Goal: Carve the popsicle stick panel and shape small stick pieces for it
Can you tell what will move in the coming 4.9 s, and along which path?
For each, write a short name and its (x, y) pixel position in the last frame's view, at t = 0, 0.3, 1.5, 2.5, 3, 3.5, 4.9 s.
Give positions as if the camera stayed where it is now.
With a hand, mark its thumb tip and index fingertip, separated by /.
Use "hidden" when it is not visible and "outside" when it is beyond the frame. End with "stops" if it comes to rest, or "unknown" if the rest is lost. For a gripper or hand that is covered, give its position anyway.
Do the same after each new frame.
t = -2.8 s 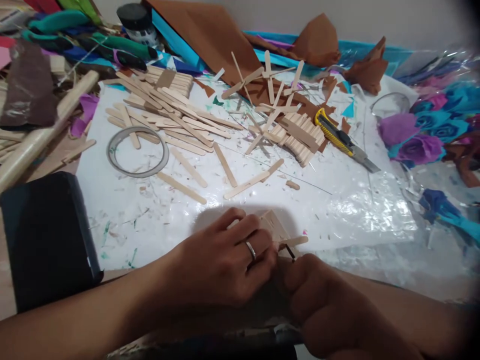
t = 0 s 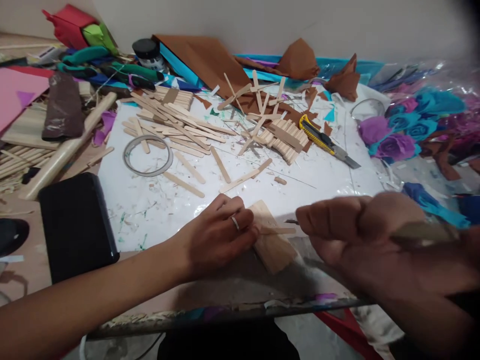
wooden-handled carving chisel: hidden (339, 222) (344, 235) (351, 236) (350, 243) (353, 244) (372, 250)
left hand: (255, 232)/(254, 234) (257, 235)/(261, 239) (259, 237)/(264, 234) (259, 237)/(262, 238) (260, 237)/(259, 241) stops

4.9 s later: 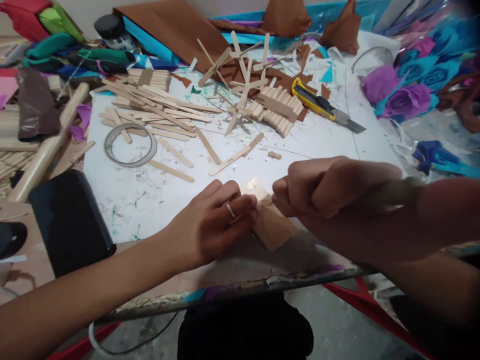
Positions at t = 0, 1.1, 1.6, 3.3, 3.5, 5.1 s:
wooden-handled carving chisel: (367, 196) (328, 200) (294, 199) (268, 144) (264, 147) hidden
wooden popsicle stick: (265, 202) (259, 206) (252, 203) (252, 197) (256, 197) hidden
left hand: (253, 214)/(252, 219) (250, 217)/(247, 222) (242, 214)/(243, 215) (235, 204)/(245, 204) (236, 203)/(248, 200) (243, 201)/(249, 200)

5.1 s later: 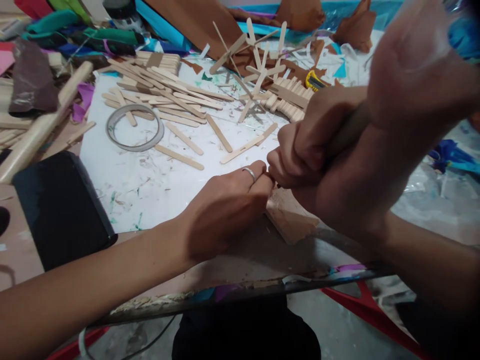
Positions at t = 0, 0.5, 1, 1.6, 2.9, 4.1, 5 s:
wooden-handled carving chisel: hidden hidden hidden (342, 144) (352, 117) (366, 126) (318, 164)
left hand: (258, 191)/(264, 191) (257, 195)/(263, 192) (258, 192)/(263, 197) (255, 196)/(268, 192) (272, 193)/(266, 196) stops

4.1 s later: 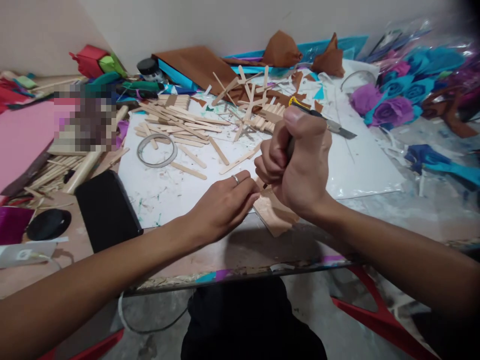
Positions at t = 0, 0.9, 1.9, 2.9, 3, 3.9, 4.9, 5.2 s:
wooden-handled carving chisel: (289, 150) (270, 172) (298, 152) (289, 181) (288, 190) (286, 191) (286, 196) (283, 192)
wooden popsicle stick: (264, 192) (262, 196) (265, 186) (255, 177) (254, 184) (248, 183) (254, 193) (258, 189)
left hand: (259, 197)/(256, 198) (257, 196)/(259, 193) (257, 187)/(252, 193) (254, 184)/(257, 184) (254, 186)/(254, 188) (252, 184)/(251, 186) (252, 187)/(251, 200) (249, 195)/(253, 193)
right hand: (294, 93)/(290, 165) (267, 111)/(279, 167) (270, 169)/(277, 165) (269, 190)/(290, 197) (269, 197)/(291, 202) (269, 184)/(269, 185) (264, 190)/(270, 194) (265, 193)/(268, 195)

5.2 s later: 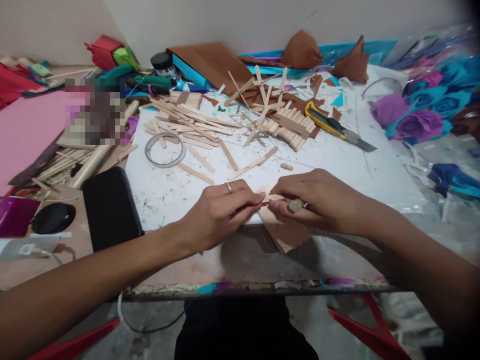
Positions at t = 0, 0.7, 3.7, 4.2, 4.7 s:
wooden-handled carving chisel: (295, 206) (295, 214) (367, 192) (327, 206) (359, 173)
wooden popsicle stick: (269, 201) (267, 203) (277, 218) (280, 216) (282, 214)
left hand: (259, 207)/(263, 205) (254, 206)/(250, 217) (262, 215)/(255, 221) unknown
right hand: (276, 206)/(278, 207) (277, 201)/(281, 209) (374, 123)/(353, 200) (315, 179)/(340, 216) (350, 143)/(350, 186)

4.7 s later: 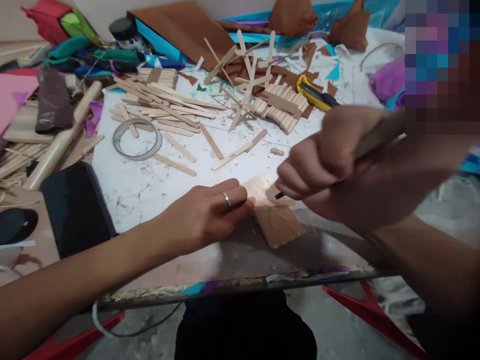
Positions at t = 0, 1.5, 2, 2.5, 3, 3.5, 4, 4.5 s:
wooden-handled carving chisel: (364, 146) (311, 176) (315, 171) (355, 149) (286, 189) (289, 179) (287, 189) (287, 210)
wooden popsicle stick: (271, 204) (255, 204) (258, 197) (261, 191) (246, 189) (252, 190) (241, 183) (242, 186)
left hand: (252, 205)/(236, 216) (243, 216)/(244, 218) (242, 208)/(244, 216) (242, 200)/(241, 206) (243, 193)/(237, 206) (242, 184)/(239, 193) (244, 189)/(240, 195) (244, 191)/(240, 201)

